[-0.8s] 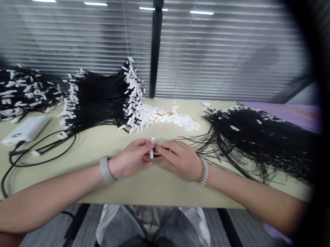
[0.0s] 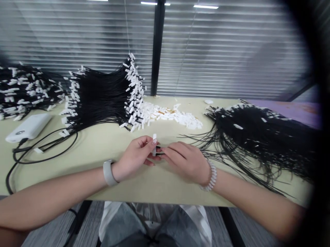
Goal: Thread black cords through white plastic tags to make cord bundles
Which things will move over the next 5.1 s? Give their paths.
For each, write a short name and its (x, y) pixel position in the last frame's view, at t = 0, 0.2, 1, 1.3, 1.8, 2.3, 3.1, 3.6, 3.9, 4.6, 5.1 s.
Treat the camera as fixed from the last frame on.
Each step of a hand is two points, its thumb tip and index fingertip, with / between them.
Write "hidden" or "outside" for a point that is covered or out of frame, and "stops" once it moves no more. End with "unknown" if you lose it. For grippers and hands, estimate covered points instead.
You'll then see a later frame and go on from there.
black cord bundle with white tag: (160, 153) (161, 152) (182, 174) (183, 177) (189, 176) (201, 170) (190, 169) (194, 155) (195, 162) (196, 179) (195, 182)
white plastic tag: (155, 139) (153, 138) (160, 149) (162, 154) (161, 152) (159, 149) (159, 150) (161, 150) (162, 151) (164, 152) (165, 154)
left hand: (157, 140)/(157, 147) (158, 142)/(157, 148) (165, 156)/(162, 161) (165, 160)/(162, 164) (165, 158)/(160, 163) (163, 155)/(158, 161) (162, 156)/(159, 163) (164, 156)/(165, 158) (159, 156)/(161, 154) (169, 158)/(164, 164) (170, 160)/(164, 166)
right hand: (168, 156)/(164, 151) (167, 156)/(164, 149) (168, 158)/(177, 171) (173, 159)/(176, 165) (181, 157)/(179, 158) (223, 97)/(215, 92) (176, 146)/(171, 148) (149, 182)/(149, 182) (143, 174)/(139, 176) (182, 146)/(179, 148) (181, 151)/(178, 153)

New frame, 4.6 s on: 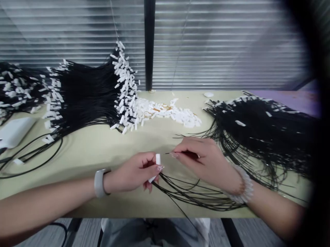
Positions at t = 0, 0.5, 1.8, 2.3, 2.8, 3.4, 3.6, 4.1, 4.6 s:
black cord bundle with white tag: (193, 194) (192, 198) (183, 199) (191, 163) (194, 187) (189, 194) (188, 195) stops
white plastic tag: (158, 159) (159, 163) (157, 160) (139, 140) (152, 156) (152, 160) (153, 161) (153, 162) (155, 163)
left hand: (163, 168)/(158, 173) (164, 171)/(157, 176) (162, 167)/(158, 174) (148, 144)/(146, 149) (158, 161)/(153, 168) (158, 167)/(153, 174) (158, 170)/(153, 176) (159, 171)/(154, 178) (159, 172)/(155, 179)
right hand: (177, 154)/(174, 156) (177, 160)/(172, 162) (167, 179)/(172, 182) (181, 135)/(189, 140) unknown

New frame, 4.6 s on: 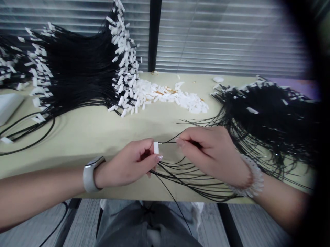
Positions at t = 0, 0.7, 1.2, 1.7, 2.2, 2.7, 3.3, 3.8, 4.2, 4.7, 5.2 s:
black cord bundle with white tag: (191, 181) (191, 181) (191, 182) (190, 171) (191, 178) (190, 178) (190, 177) (194, 175) (198, 177) (195, 180) (194, 181)
white plastic tag: (156, 148) (155, 149) (155, 145) (148, 136) (150, 140) (151, 140) (151, 139) (151, 138) (152, 139) (156, 142) (156, 142)
left hand: (161, 157)/(155, 164) (161, 157)/(155, 165) (161, 152)/(156, 159) (156, 141)/(154, 147) (157, 145)/(155, 153) (158, 146)/(157, 154) (159, 144)/(156, 152) (158, 143)/(156, 151) (159, 147)/(155, 154) (160, 150)/(160, 157) (159, 149)/(160, 158)
right hand: (182, 142)/(183, 151) (175, 143)/(178, 153) (177, 144)/(172, 141) (191, 162)/(200, 167) (170, 155)/(172, 163) (172, 154)/(172, 161) (173, 152)/(173, 156) (203, 129)/(206, 130) unknown

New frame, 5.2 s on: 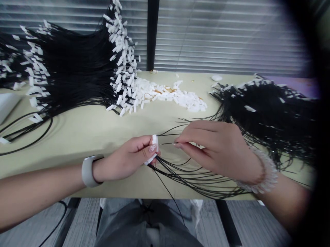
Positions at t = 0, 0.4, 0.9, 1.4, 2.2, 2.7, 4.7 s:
black cord bundle with white tag: (192, 178) (192, 178) (192, 179) (191, 180) (188, 182) (187, 182) (193, 170)
left hand: (158, 147)/(159, 156) (158, 148)/(158, 157) (158, 148)/(157, 157) (159, 149)/(157, 159) (160, 153)/(157, 163) (160, 152)/(156, 163) (155, 142)/(155, 150)
right hand: (182, 143)/(180, 146) (182, 142)/(181, 144) (183, 144)/(179, 146) (177, 144)/(174, 144) (170, 147)/(171, 149) (171, 145)/(168, 145) unknown

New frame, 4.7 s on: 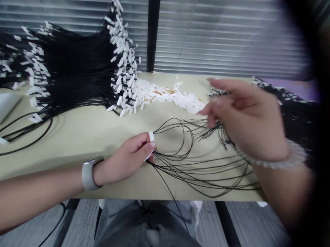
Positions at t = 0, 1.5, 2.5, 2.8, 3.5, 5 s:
black cord bundle with white tag: (193, 172) (186, 178) (184, 182) (184, 183) (183, 171) (191, 172)
white plastic tag: (152, 137) (156, 145) (156, 148) (156, 148) (145, 132) (154, 138)
left hand: (156, 143)/(155, 151) (160, 152)/(156, 161) (160, 155)/(155, 164) (159, 154)/(155, 164) (150, 136)/(151, 143) (157, 146)/(157, 155)

